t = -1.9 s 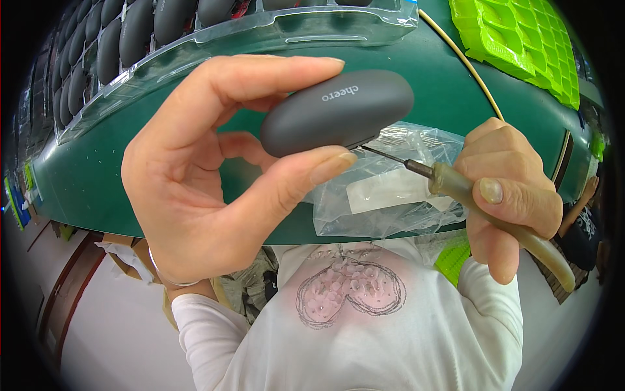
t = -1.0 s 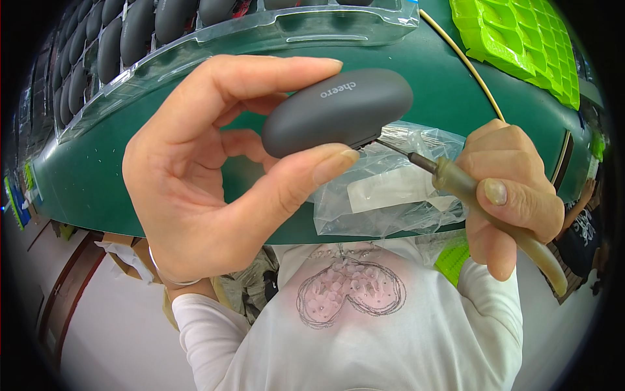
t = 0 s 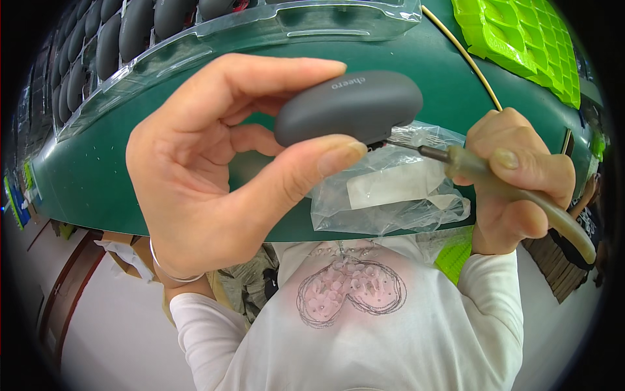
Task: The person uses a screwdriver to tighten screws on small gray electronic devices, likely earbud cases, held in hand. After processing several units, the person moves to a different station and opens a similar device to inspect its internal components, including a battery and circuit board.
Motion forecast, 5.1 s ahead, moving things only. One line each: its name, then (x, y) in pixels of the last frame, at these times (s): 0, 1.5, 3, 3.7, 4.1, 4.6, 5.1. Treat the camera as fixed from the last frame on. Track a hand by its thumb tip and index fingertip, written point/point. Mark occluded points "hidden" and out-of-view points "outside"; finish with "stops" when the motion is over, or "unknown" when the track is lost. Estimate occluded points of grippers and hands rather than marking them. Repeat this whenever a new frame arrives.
screwdriver with curved tan handle: (488, 176) (493, 174) (478, 174) stops
gray oval earbud case: (349, 109) (337, 96) (337, 98) (337, 97) (337, 96) (336, 93) (334, 91)
left hand: (340, 158)/(316, 68) (327, 138)/(296, 50) (322, 146)/(299, 54) unknown
right hand: (525, 269)/(492, 164) (538, 279)/(501, 163) (505, 273)/(487, 160) (494, 288)/(488, 167) stops

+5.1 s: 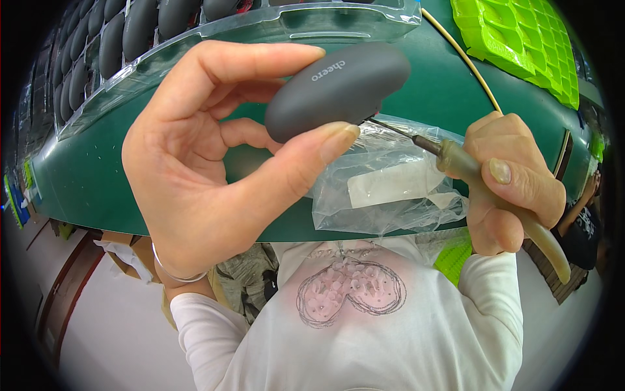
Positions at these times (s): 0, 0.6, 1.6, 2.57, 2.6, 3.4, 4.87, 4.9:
screwdriver with curved tan handle: (476, 177) (476, 177) (493, 174) (486, 184) (491, 183) (493, 178) (519, 180) (518, 179)
gray oval earbud case: (338, 92) (339, 92) (348, 105) (351, 110) (349, 108) (350, 99) (88, 24) hidden
left hand: (322, 135)/(299, 50) (323, 133)/(298, 51) (323, 155)/(310, 72) (331, 160)/(316, 75) (329, 159)/(314, 74) (328, 147)/(309, 50) (134, 49)/(100, 20) unknown
right hand: (498, 282)/(492, 163) (496, 280)/(489, 161) (535, 270)/(503, 167) (515, 281)/(497, 173) (521, 282)/(503, 174) (521, 274)/(502, 166) (533, 238)/(513, 155) (533, 232)/(513, 153)

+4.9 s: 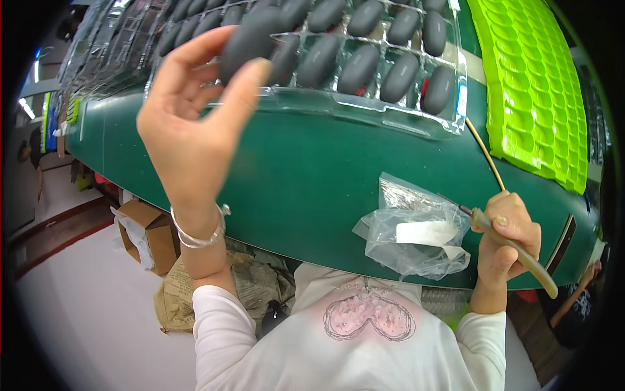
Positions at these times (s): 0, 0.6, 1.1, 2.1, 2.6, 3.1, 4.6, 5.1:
screwdriver with curved tan handle: (499, 236) (499, 236) (500, 234) (509, 231) (500, 233) (489, 239) (479, 244) (477, 238)
gray oval earbud case: (250, 46) (211, 67) stops
gray oval earbud case: (191, 69) (191, 69) (192, 74) (427, 138) (418, 163) (417, 173) (414, 185) (411, 192)
left hand: (261, 66)/(231, 32) (223, 72)/(202, 61) (209, 71)/(199, 65) (425, 165)/(418, 120) (413, 187)/(409, 135) (413, 195)/(415, 149) (406, 206)/(416, 161) (404, 213)/(416, 168)
right hand: (507, 269)/(498, 220) (499, 251)/(495, 215) (498, 249)/(490, 213) (520, 261)/(500, 204) (505, 262)/(499, 214) (479, 279)/(482, 224) (480, 297)/(479, 231) (479, 280)/(476, 225)

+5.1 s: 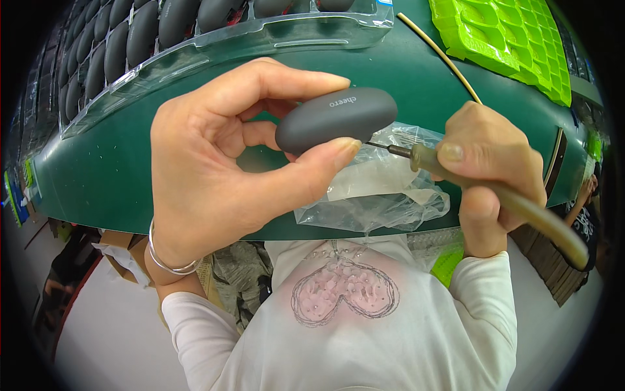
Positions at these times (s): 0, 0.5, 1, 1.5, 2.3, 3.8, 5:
screwdriver with curved tan handle: (459, 174) (487, 166) (480, 173) (456, 184) (498, 172) (488, 133) (471, 178)
gray oval earbud case: (336, 120) (329, 103) (329, 105) (332, 114) (338, 105) (81, 87) (81, 87)
gray oval earbud case: (73, 98) (73, 98) (73, 98) (73, 98) (73, 98) (75, 94) (323, 96)
left hand: (333, 154)/(335, 86) (324, 133)/(317, 63) (331, 135)/(321, 68) (328, 152)/(324, 78) (331, 150)/(326, 68) (70, 87)/(63, 87) (324, 135)/(322, 60)
right hand: (473, 245)/(453, 152) (526, 241)/(483, 144) (509, 250)/(478, 153) (473, 271)/(446, 169) (536, 240)/(501, 154) (509, 158)/(468, 108) (482, 256)/(459, 162)

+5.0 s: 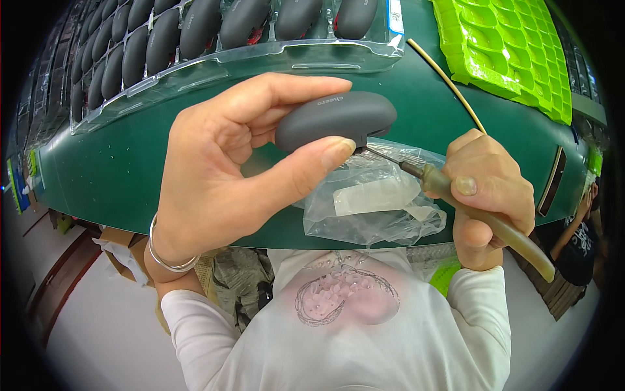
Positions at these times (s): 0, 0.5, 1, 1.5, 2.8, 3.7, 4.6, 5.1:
screwdriver with curved tan handle: (463, 200) (447, 215) (440, 218) (463, 192) (469, 196) (488, 175) (495, 198) (495, 211)
gray oval earbud case: (336, 121) (340, 129) (345, 142) (351, 149) (340, 133) (84, 98) stops
gray oval earbud case: (77, 101) (77, 101) (77, 101) (77, 101) (77, 101) (73, 111) (336, 130) (346, 136)
left hand: (336, 157)/(337, 87) (332, 165)/(343, 89) (339, 176)/(350, 107) (343, 183)/(354, 116) (338, 169)/(340, 92) (92, 90)/(84, 93) (329, 153)/(331, 81) (333, 158)/(339, 90)
right hand: (469, 269)/(454, 186) (442, 269)/(440, 198) (428, 260)/(433, 194) (476, 220)/(453, 171) (497, 244)/(472, 175) (501, 190)/(478, 149) (516, 235)/(494, 164) (502, 263)/(500, 185)

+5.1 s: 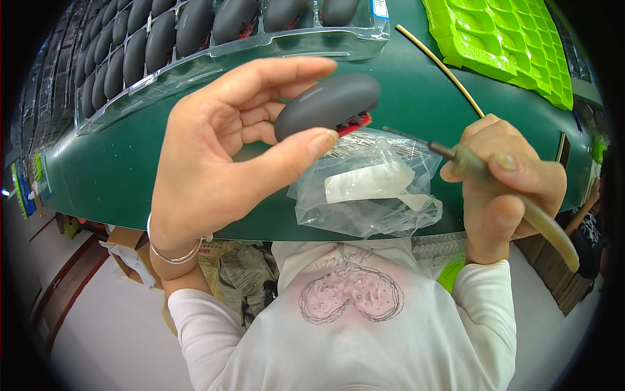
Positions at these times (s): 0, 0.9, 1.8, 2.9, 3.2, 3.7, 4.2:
screwdriver with curved tan handle: (495, 183) (475, 130) (461, 180) (463, 160) (461, 151) (437, 186) (479, 154)
gray oval earbud case: (327, 108) (334, 91) (332, 109) (356, 121) (343, 110) (335, 115) (328, 103)
left hand: (323, 138)/(327, 73) (333, 129)/(314, 46) (328, 137)/(327, 71) (349, 150)/(344, 82) (340, 143)/(333, 71) (332, 140)/(329, 77) (331, 127)/(321, 66)
right hand: (507, 241)/(497, 154) (473, 181)/(433, 66) (449, 254)/(451, 171) (509, 189)/(456, 130) (494, 202)/(446, 129) (420, 257)/(423, 157) (530, 191)/(469, 132)

